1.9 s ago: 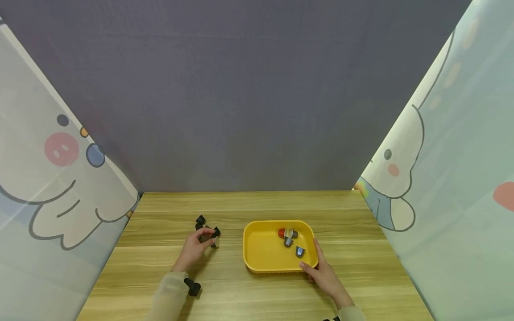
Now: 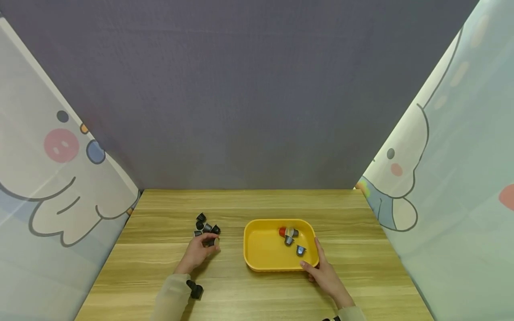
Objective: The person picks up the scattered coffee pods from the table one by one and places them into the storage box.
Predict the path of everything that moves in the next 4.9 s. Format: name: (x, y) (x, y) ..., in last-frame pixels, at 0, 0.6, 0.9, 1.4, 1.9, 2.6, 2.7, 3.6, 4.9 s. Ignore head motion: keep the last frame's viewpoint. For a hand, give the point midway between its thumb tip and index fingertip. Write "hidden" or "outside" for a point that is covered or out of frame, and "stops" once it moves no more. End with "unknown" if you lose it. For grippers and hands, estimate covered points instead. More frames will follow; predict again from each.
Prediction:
black coffee pod with pale lid: (213, 242) (213, 241) (213, 241) (215, 238) (219, 235) (226, 234) (227, 234) (237, 233) (262, 228)
left hand: (215, 247) (216, 247) (215, 246) (218, 243) (222, 239) (228, 238) (229, 239) (240, 237) (268, 233)

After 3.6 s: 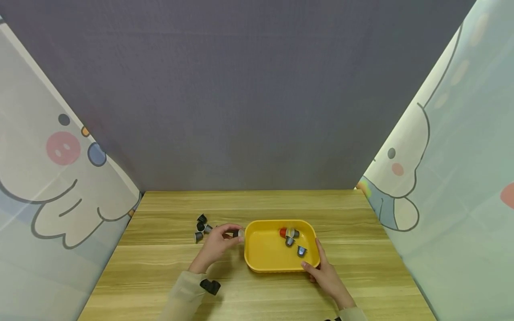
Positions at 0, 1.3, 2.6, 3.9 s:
black coffee pod with pale lid: (238, 234) (263, 229) (287, 224) (303, 235)
left hand: (240, 238) (269, 234) (295, 231) (311, 243)

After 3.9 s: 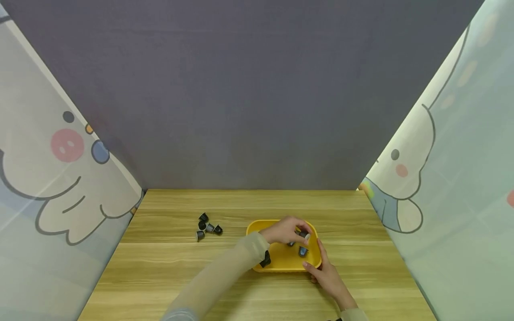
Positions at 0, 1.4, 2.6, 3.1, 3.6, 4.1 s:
black coffee pod with pale lid: (304, 235) (288, 263) stops
left hand: (313, 243) (313, 248) (310, 239) (298, 234) (283, 230) (262, 228)

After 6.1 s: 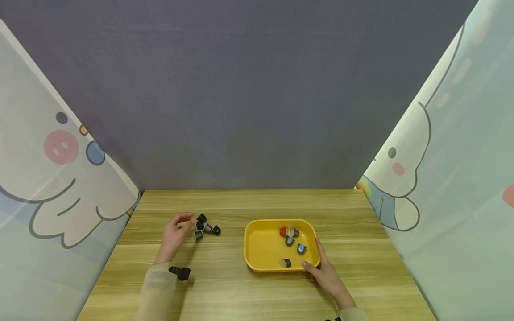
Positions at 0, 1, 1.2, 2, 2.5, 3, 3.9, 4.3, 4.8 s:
gray metallic coffee pod: (198, 235) (200, 237) (201, 237) (200, 236) (199, 235) (198, 231) (207, 223) (215, 223) (229, 223)
left hand: (189, 221) (194, 235) (195, 238) (197, 242) (195, 240) (193, 235) (203, 227) (212, 226) (226, 227)

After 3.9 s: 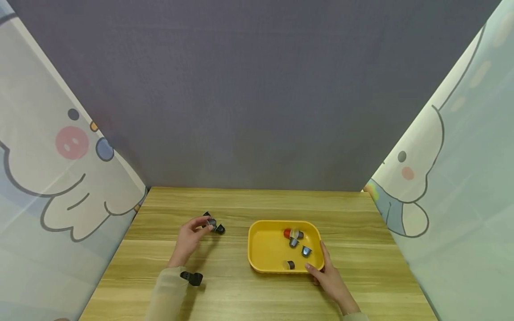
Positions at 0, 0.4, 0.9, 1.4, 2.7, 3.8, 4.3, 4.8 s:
gray metallic coffee pod: (211, 222) (220, 222) (233, 223) (248, 221) (286, 218) (307, 234) (310, 238) (309, 240)
left hand: (208, 226) (216, 226) (231, 226) (246, 225) (287, 221) (310, 240) (313, 244) (314, 244)

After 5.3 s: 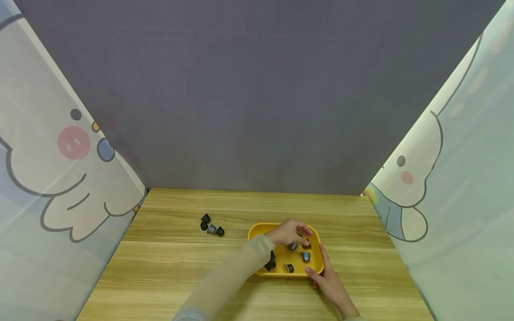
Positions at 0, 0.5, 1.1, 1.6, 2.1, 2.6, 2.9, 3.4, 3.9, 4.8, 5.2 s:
left hand: (313, 245) (312, 241) (308, 233) (301, 224) (286, 219) (273, 219) (263, 219) (243, 218) (223, 214) (200, 223) (202, 224)

